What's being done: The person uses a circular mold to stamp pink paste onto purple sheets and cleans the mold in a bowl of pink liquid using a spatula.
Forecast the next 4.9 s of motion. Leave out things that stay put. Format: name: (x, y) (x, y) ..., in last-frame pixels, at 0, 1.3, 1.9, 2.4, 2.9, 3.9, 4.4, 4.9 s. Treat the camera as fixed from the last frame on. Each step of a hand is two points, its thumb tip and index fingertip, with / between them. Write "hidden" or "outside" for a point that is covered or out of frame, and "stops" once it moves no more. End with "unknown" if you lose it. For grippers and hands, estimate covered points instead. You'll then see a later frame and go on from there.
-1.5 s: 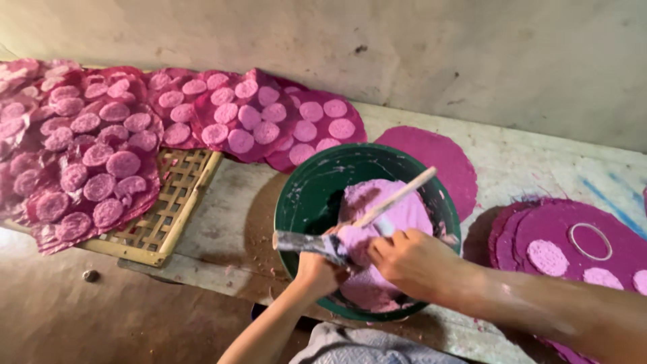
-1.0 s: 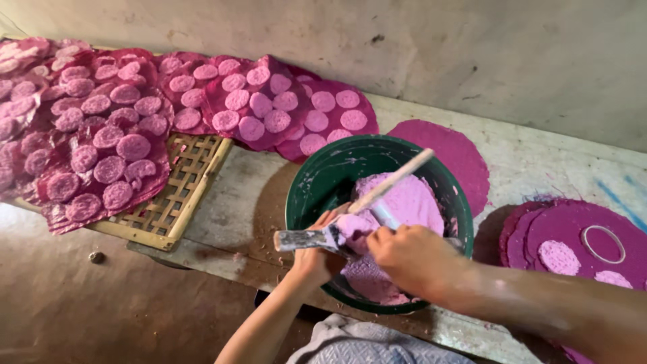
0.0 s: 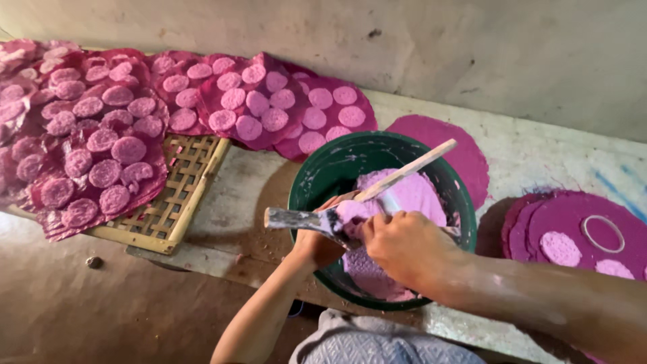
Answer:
wooden dough press with brass nozzle: (336, 220) (294, 161) (565, 319) outside outside outside outside (641, 286)
wooden spatula: (449, 232) (381, 250) (412, 257) (443, 263) stops
white ring mold: (604, 234) (604, 234) (604, 234) (604, 234) (604, 234) (577, 244) (566, 258) (590, 259)
stack of round purple sheets: (581, 258) (581, 258) (581, 258) (581, 258) (557, 279) (617, 284) stops
left hand: (358, 227)/(360, 203) (319, 185)/(318, 173) (552, 339)/(542, 320) outside (516, 222)/(498, 207) (546, 236)/(543, 229) (540, 251)/(537, 240) (585, 195)/(605, 186)
right hand: (390, 243)/(388, 231) (410, 261)/(405, 229) outside outside outside outside outside outside/(646, 336)

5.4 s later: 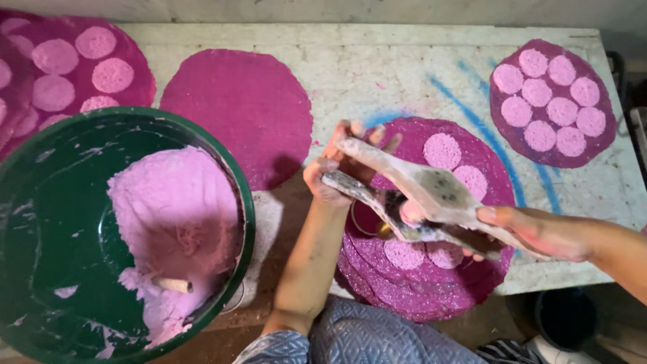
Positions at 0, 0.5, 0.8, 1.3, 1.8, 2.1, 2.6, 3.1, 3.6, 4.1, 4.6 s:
wooden dough press with brass nozzle: (420, 202) (377, 196) (396, 193) (381, 193) (392, 181) (390, 174) (486, 193) (540, 213) (473, 201) (420, 157) (429, 150)
white ring mold: (370, 215) (370, 215) (370, 215) (370, 215) (370, 215) (370, 215) (384, 209) (409, 175) (406, 182) stops
left hand: (329, 167)/(340, 143) (283, 149)/(298, 147) (306, 147)/(323, 145) (298, 134)/(312, 139) (305, 122)/(326, 124) (304, 113)/(329, 113) (380, 236)/(377, 172) (401, 200)/(404, 136) (403, 137)/(425, 123) (339, 101)/(359, 115) (352, 96)/(366, 109)
right hand: (479, 213)/(455, 225) (422, 210)/(427, 244) (431, 205)/(440, 232) (419, 208)/(427, 240) (431, 196)/(435, 225) (424, 194)/(416, 203) (534, 249)/(477, 212) (579, 276)/(519, 237) (519, 237)/(473, 240) (454, 168)/(461, 204) (456, 161)/(461, 184)

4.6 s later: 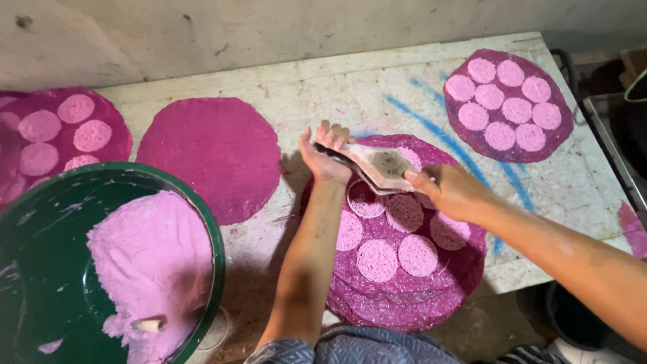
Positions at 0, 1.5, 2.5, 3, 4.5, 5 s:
wooden dough press with brass nozzle: (384, 168) (401, 159) (505, 203) (507, 216) outside outside
wooden spatula: (148, 325) (148, 325) (148, 325) (148, 325) (148, 325) (113, 317)
white ring mold: (367, 199) (373, 202) (378, 191) (366, 159) hidden (321, 193)
left hand: (306, 130)/(321, 140) (339, 171)/(347, 169) (381, 209)/(361, 162) (370, 162)/(344, 129) outside outside
right hand: (408, 175)/(422, 195) (433, 172)/(433, 195) (528, 242)/(481, 232) (533, 258)/(494, 240) (130, 329)/(111, 320) (150, 323)/(139, 304)

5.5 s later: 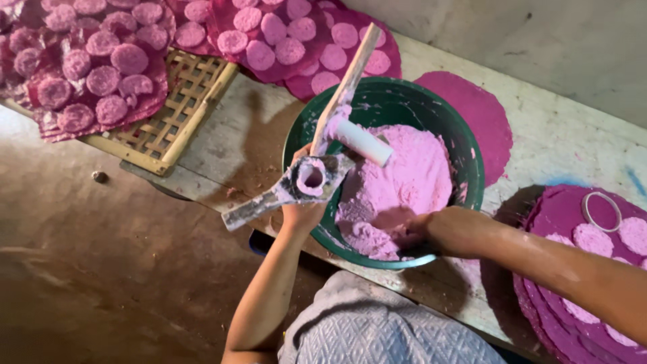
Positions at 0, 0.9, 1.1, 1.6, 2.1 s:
wooden dough press with brass nozzle: (313, 172) (375, 195) (366, 206) (365, 196) (359, 186)
wooden spatula: (404, 238) (421, 190) (398, 220) (392, 207) (394, 185)
left hand: (337, 173)/(318, 146) (393, 209)/(384, 167) (386, 214)/(382, 193) (384, 204)/(382, 172) (380, 199)/(370, 156)
right hand: (422, 238)/(402, 233) (450, 199)/(436, 193) (430, 229)/(422, 216) (424, 225)/(420, 211) (447, 203)/(416, 194)

